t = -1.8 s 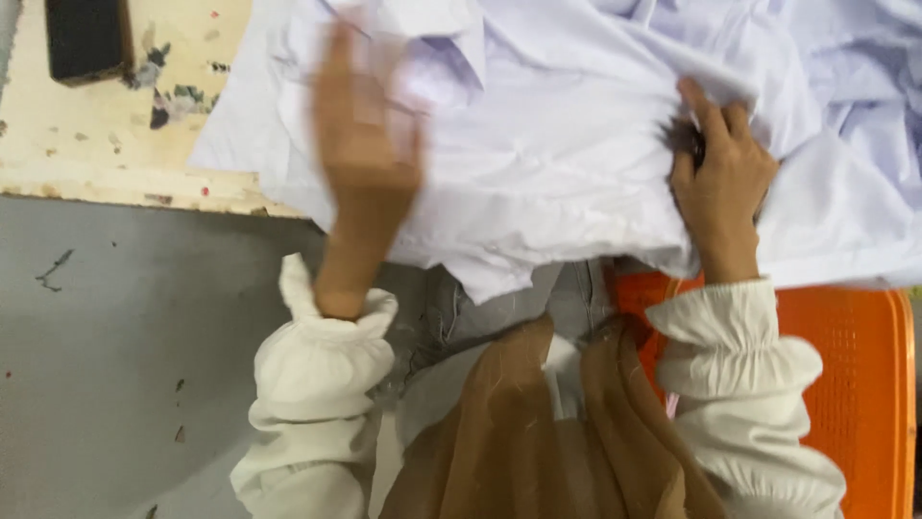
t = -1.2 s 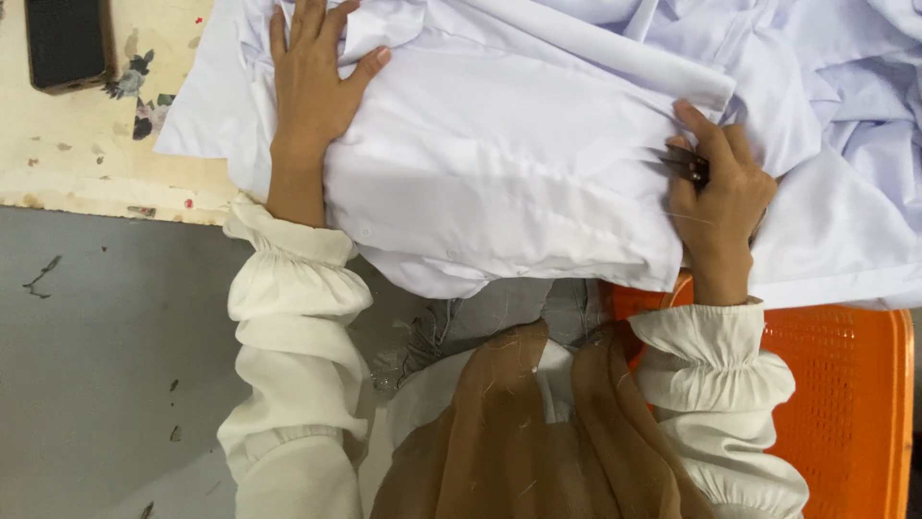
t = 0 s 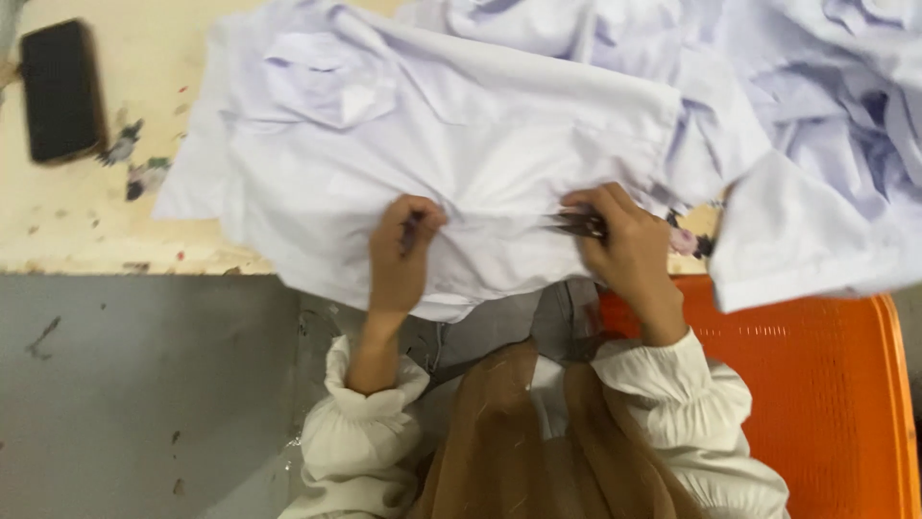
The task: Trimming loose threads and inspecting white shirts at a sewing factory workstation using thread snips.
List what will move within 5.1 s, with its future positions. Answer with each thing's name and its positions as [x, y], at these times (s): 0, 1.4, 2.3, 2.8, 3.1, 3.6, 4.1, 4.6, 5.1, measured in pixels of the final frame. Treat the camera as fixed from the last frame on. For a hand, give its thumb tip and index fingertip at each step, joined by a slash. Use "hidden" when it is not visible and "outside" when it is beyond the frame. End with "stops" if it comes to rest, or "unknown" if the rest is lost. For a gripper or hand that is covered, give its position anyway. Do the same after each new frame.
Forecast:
white shirt: [439, 166] [394, 173] [408, 178] [426, 157] [410, 174] [413, 194] [408, 207] [403, 208] [400, 201]
dark thread snips: [579, 223] [451, 241] [566, 158] [582, 170] [613, 206] [583, 348] [598, 346] [577, 359] [587, 359]
left hand: [442, 212]/[441, 219] [401, 228]/[413, 242] [413, 186]/[369, 142] [366, 107]/[337, 56] [490, 307]/[489, 285] [512, 323]/[514, 313] [496, 338]/[530, 334] [502, 335]/[498, 361] [475, 318]/[508, 345]
right hand: [576, 219]/[567, 207] [442, 242]/[440, 233] [527, 179]/[552, 133] [591, 169]/[568, 148] [581, 193]/[570, 188] [539, 310]/[534, 303] [554, 359]/[561, 321] [525, 333]/[529, 312] [559, 372]/[537, 315]

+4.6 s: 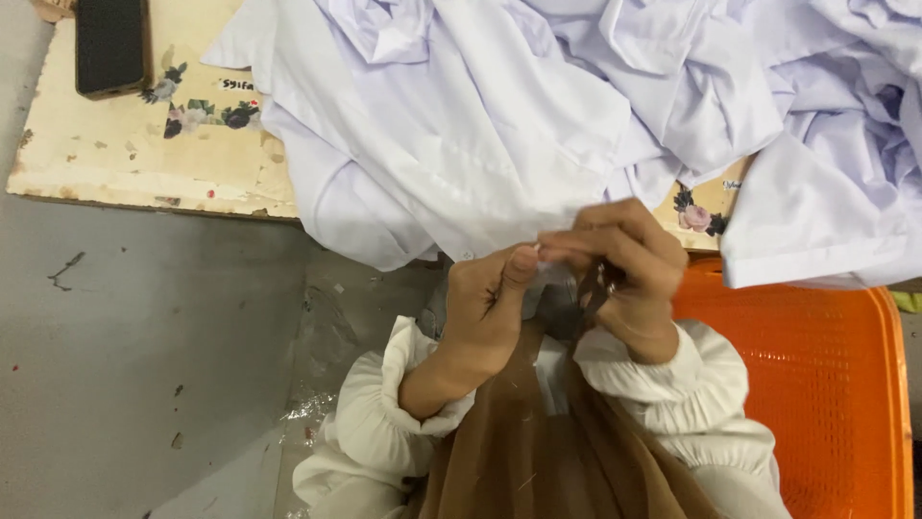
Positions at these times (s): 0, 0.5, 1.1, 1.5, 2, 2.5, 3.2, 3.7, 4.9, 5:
white shirt: [447, 130] [443, 127] [436, 15] outside outside outside outside outside outside outside
dark thread snips: [598, 285] [608, 281] [777, 47] outside outside outside outside outside outside outside
left hand: [528, 257]/[518, 292] [500, 250]/[527, 283] [642, 85]/[647, 67] outside outside outside outside outside outside outside
right hand: [549, 260]/[555, 240] [582, 289]/[562, 243] [697, 15]/[677, 52] outside outside outside outside outside outside outside

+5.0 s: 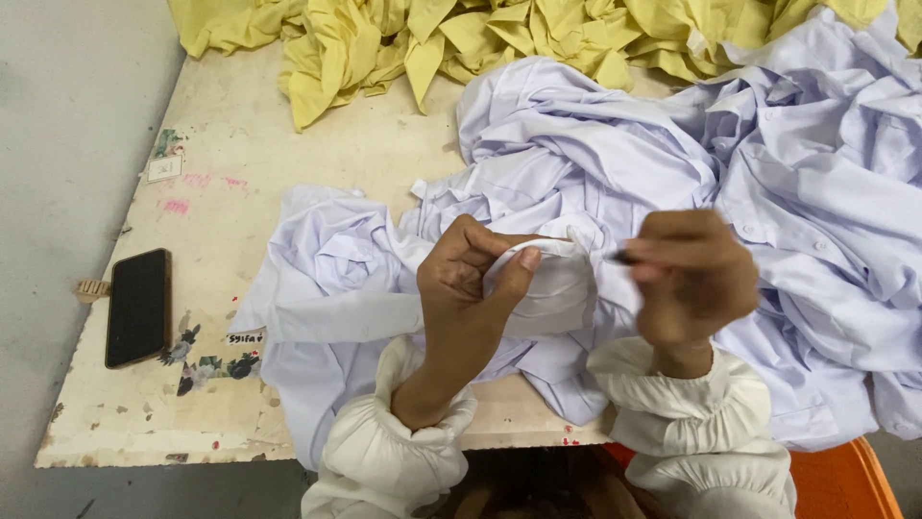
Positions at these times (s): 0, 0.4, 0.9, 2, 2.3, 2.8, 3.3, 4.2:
white shirt: [389, 310] [385, 303] [400, 329] [384, 341] [377, 348] [371, 355] [374, 354] [389, 349]
dark thread snips: [628, 258] [615, 305] [609, 360] [628, 260] [538, 312] [532, 316] [512, 315] [572, 377]
left hand: [532, 254]/[512, 260] [507, 245]/[511, 270] [504, 317]/[522, 314] [505, 301]/[509, 308] [474, 308]/[488, 325] [469, 323]/[483, 342] [483, 322]/[496, 344] [497, 404]/[497, 387]
right hand: [621, 258]/[623, 246] [592, 230]/[589, 249] [596, 309]/[592, 307] [558, 235]/[562, 222] [532, 321]/[531, 293] [518, 322]/[523, 302] [514, 318]/[514, 302] [534, 313]/[537, 324]

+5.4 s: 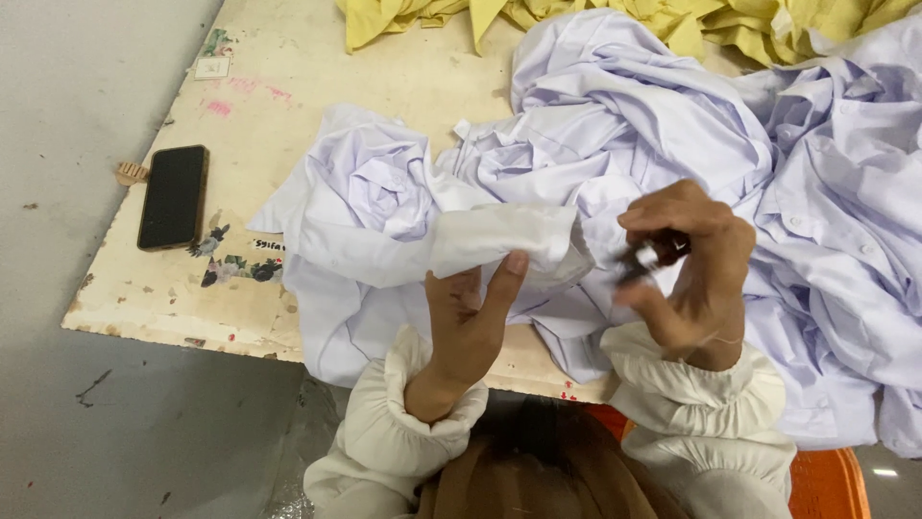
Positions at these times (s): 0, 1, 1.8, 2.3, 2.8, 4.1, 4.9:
dark thread snips: [651, 255] [636, 276] [633, 238] [628, 227] [599, 236] [543, 236] [540, 242]
left hand: [522, 258]/[520, 229] [523, 259]/[518, 236] [506, 259]/[492, 243] [480, 168]/[521, 147] [545, 238]/[558, 215] [529, 236]/[525, 226] [529, 235]/[517, 235]
right hand: [614, 293]/[641, 227] [616, 267]/[577, 263] [560, 247]/[569, 216] [576, 220]/[573, 223] [552, 233]/[550, 233] [532, 232]/[530, 219] [534, 231]/[534, 225]

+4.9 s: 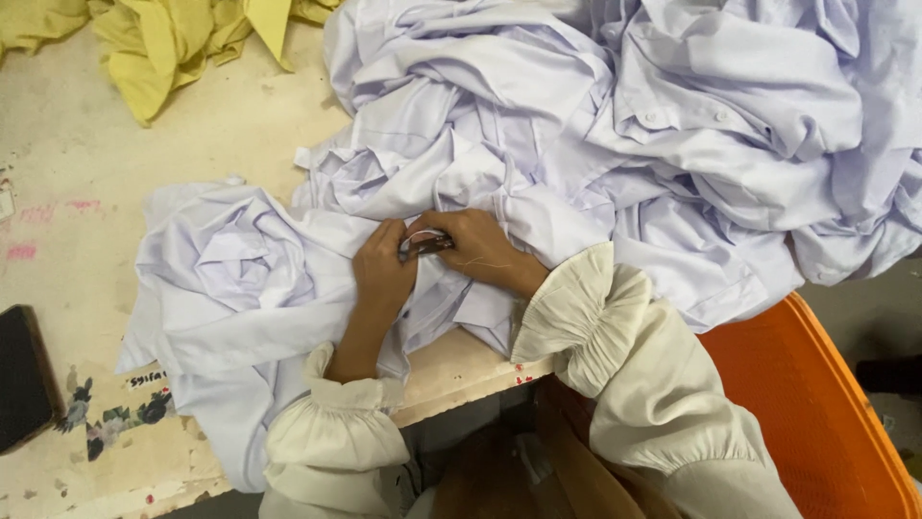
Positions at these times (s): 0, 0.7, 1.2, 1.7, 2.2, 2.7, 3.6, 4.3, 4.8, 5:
white shirt: [310, 303] [314, 305] [313, 302] [313, 305] [301, 304] [317, 310] [391, 343] [414, 335] [369, 344] [371, 354]
dark thread snips: [426, 247] [425, 252] [427, 250] [426, 251] [431, 251] [456, 260] [652, 211] [611, 273] [591, 328] [547, 387]
left hand: [418, 240]/[405, 247] [418, 239]/[406, 244] [420, 242]/[407, 244] [419, 241]/[407, 243] [399, 230]/[391, 233] [270, 309]/[266, 333] [180, 421]/[171, 428] [371, 352]/[328, 301] [472, 343]/[488, 331] [480, 349]/[501, 345]
right hand: [415, 239]/[413, 232] [417, 241]/[414, 236] [419, 240]/[416, 237] [418, 243]/[415, 237] [416, 243]/[409, 231] [426, 250]/[422, 232] [602, 218]/[603, 218] [558, 280]/[560, 278] [522, 311]/[537, 301] [498, 349]/[496, 349]

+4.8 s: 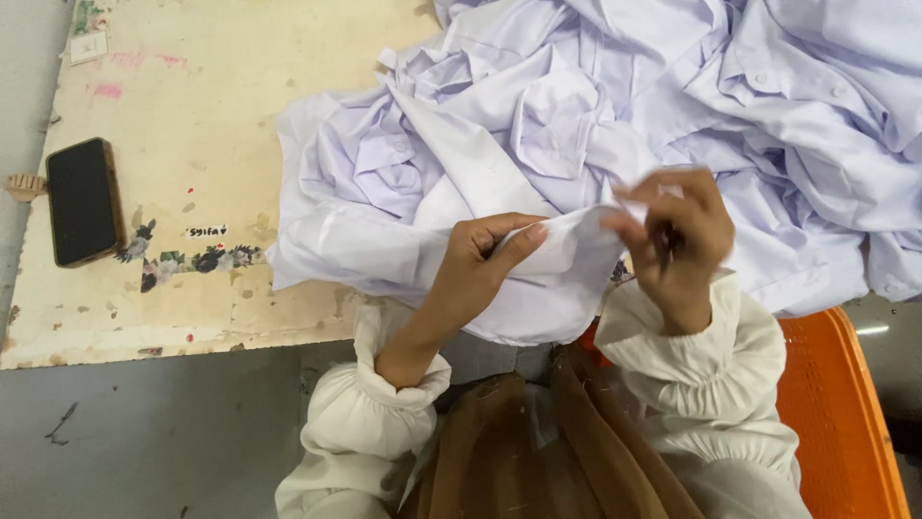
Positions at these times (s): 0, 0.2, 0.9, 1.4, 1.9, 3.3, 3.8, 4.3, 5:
white shirt: [439, 216] [442, 223] [471, 224] [465, 202] [458, 191] [457, 195] [466, 195] [468, 197] [478, 200]
dark thread snips: [668, 242] [608, 290] [643, 221] [782, 173] [728, 143] [716, 171] [717, 169] [718, 172] [705, 173]
left hand: [541, 237]/[557, 232] [549, 242]/[567, 247] [448, 245]/[435, 248] [256, 248]/[294, 264] [364, 186]/[347, 205] [351, 170]/[308, 151] [451, 181]/[456, 183] [450, 165]/[455, 173] [413, 152]/[427, 172]
right hand: [601, 213]/[616, 209] [567, 245]/[566, 244] [634, 185]/[631, 186] [786, 162]/[791, 135] [676, 144]/[679, 147] [674, 141]/[678, 152] [675, 143]/[678, 152] [672, 145]/[677, 153] [668, 154]/[670, 158]

